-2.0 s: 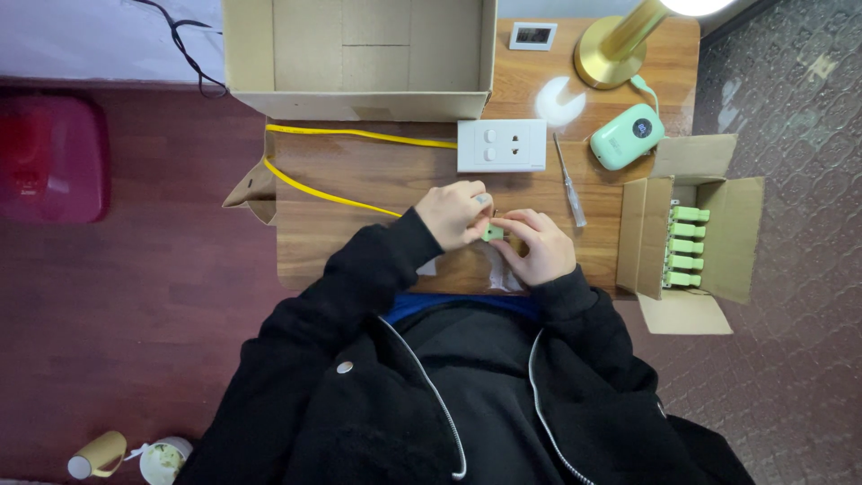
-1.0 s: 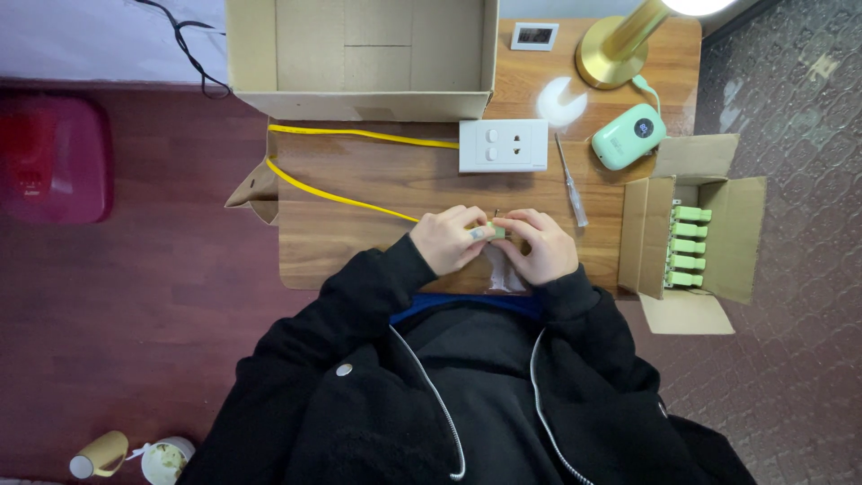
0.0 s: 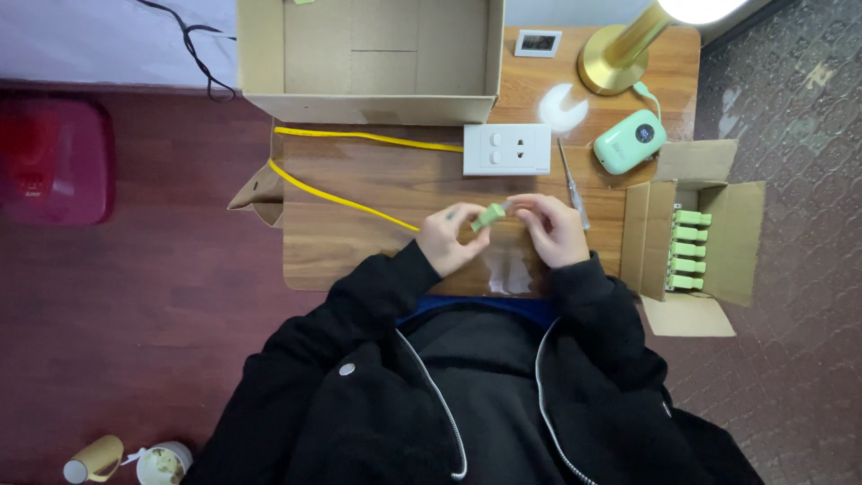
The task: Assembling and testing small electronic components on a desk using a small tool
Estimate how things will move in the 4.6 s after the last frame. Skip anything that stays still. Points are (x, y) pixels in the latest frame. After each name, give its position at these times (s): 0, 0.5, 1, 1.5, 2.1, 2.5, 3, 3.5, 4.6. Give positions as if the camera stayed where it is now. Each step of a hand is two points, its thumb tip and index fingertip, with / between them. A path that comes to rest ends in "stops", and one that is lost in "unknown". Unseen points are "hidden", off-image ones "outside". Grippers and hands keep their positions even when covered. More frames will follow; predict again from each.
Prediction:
light green two-pin plug: (489, 217) (486, 201) (485, 203) (486, 203) (483, 198) (482, 198) (483, 197) (485, 198) (478, 194)
clear-handled tester screwdriver: (572, 187) (572, 187) (572, 187) (572, 187) (585, 205) (527, 232) (525, 230) (523, 228) (515, 224)
yellow electrical cable: (331, 198) (331, 214) stops
left hand: (493, 230)/(488, 214) (488, 215)/(482, 204) (491, 218)/(483, 206) (488, 217)/(481, 206) (484, 210)/(478, 202) (484, 210)/(478, 201) (484, 211)/(479, 201) (486, 212)/(480, 202) (478, 208)/(473, 200)
right hand: (514, 209)/(506, 199) (502, 213)/(507, 215) (492, 210)/(501, 211) (528, 199)/(537, 200) (588, 216)/(594, 213) (538, 246)/(536, 237) (542, 246)/(534, 238) (533, 231)/(530, 218) (528, 221)/(525, 199)

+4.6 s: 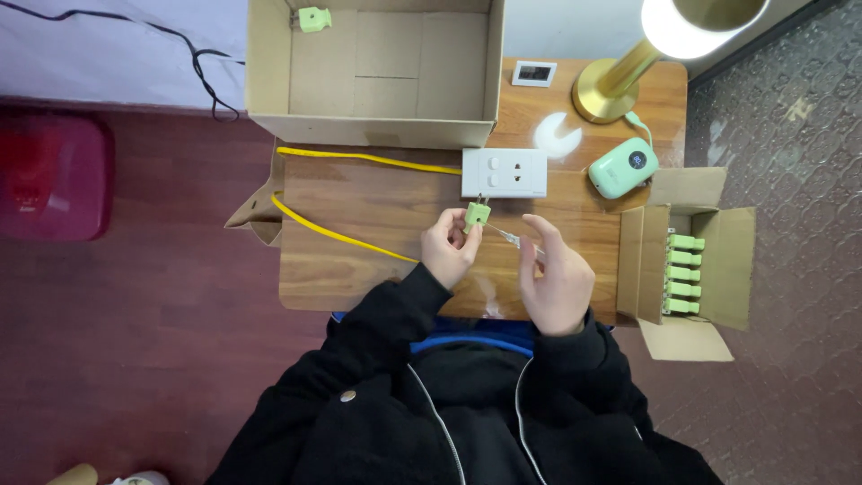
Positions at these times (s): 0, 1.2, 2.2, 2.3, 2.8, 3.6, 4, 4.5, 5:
clear-handled tester screwdriver: (515, 241) (518, 234) (515, 241) (521, 243) (517, 242) (522, 240) (519, 241) (522, 244) (532, 244)
right hand: (528, 239)/(524, 217) (527, 239)/(530, 243) (526, 244)/(535, 255) (521, 252)/(531, 246) (529, 247)/(537, 259) (531, 253)/(533, 249) (530, 247)/(535, 256) (531, 243)/(541, 269) (542, 244)/(548, 265)

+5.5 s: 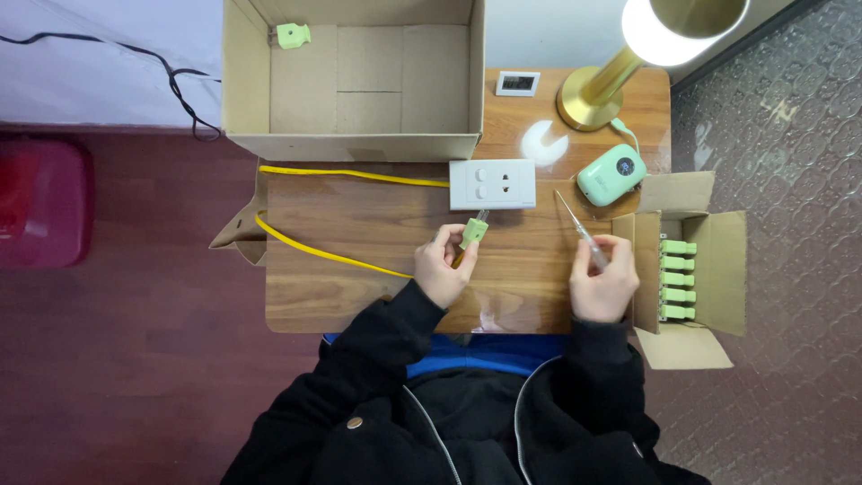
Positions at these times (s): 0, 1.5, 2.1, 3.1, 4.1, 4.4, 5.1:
light green two-pin plug: (474, 232) (518, 183) (517, 183) (512, 179) stops
yellow electrical cable: (322, 253) (358, 206) (358, 201) (360, 197) stops
left hand: (474, 245)/(467, 232) (472, 244)/(484, 231) (479, 208)/(480, 177) (491, 218)/(477, 193) (148, 319)/(155, 317) (251, 277)/(249, 278) (244, 271)/(236, 275)
right hand: (584, 242)/(597, 242) (510, 186)/(511, 173) (506, 185)/(510, 168) (503, 183)/(507, 167) (508, 182)/(508, 171) (506, 182)/(508, 167) (503, 178)/(506, 161)

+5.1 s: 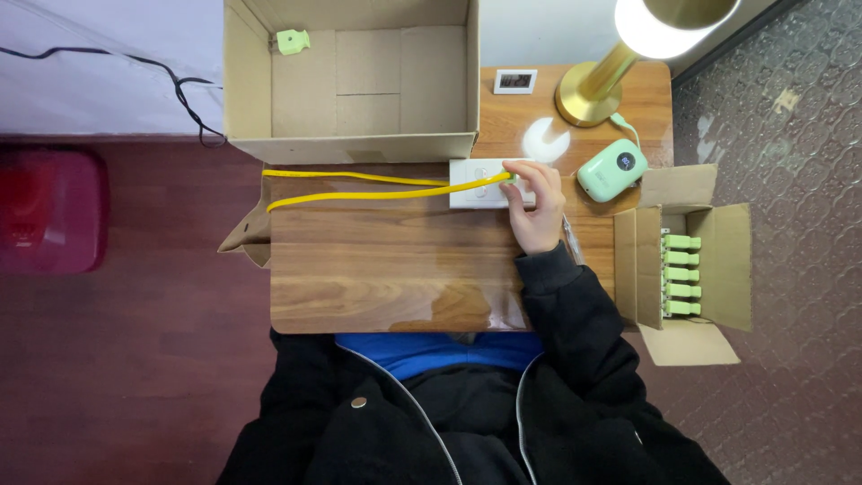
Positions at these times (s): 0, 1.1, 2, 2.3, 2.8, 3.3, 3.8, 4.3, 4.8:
left hand: (249, 276)/(241, 280) (232, 283)/(227, 290) (488, 208)/(465, 171) stops

